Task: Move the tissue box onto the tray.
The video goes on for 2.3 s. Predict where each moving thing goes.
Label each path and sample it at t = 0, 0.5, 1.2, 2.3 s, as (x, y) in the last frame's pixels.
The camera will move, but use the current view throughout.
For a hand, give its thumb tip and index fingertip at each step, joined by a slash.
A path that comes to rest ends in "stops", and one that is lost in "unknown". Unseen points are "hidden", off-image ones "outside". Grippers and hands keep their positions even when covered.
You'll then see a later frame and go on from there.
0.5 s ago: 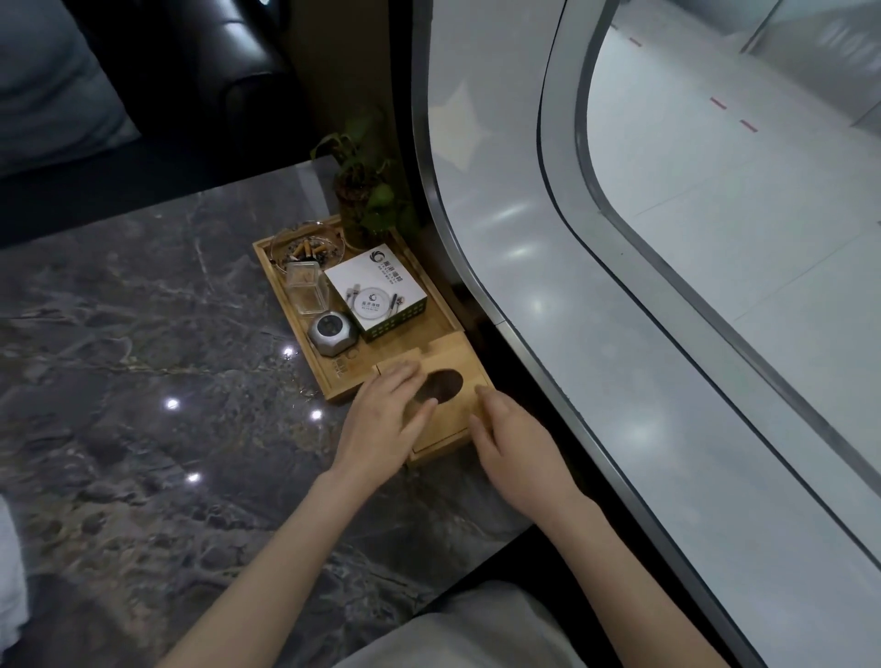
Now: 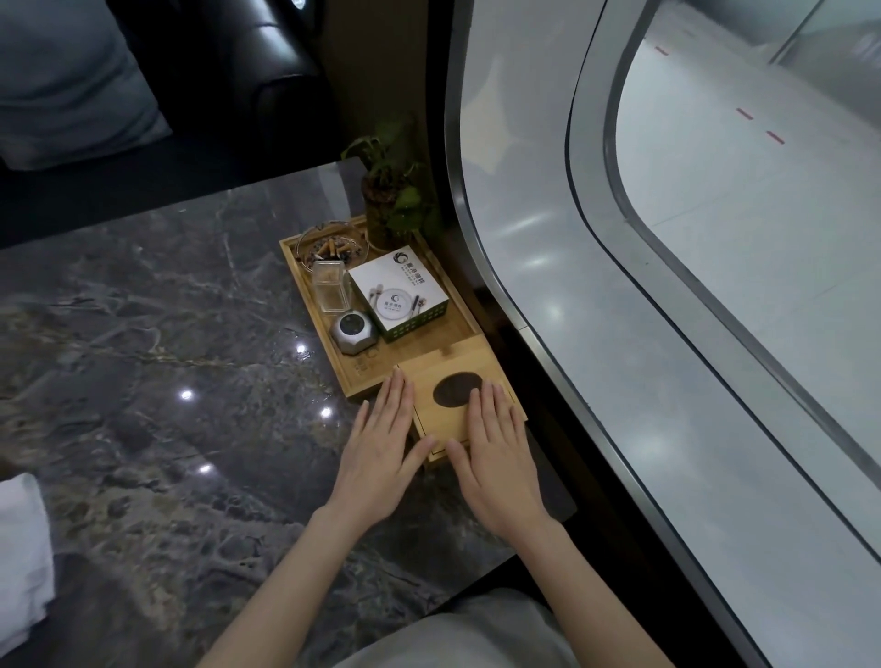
left hand: (434, 435)/(407, 374) (434, 435)/(408, 375) (446, 422)/(416, 364) (414, 356)/(423, 353)
right hand: (448, 434)/(478, 381) (446, 438)/(477, 383) (460, 421)/(483, 369) (467, 337)/(470, 309)

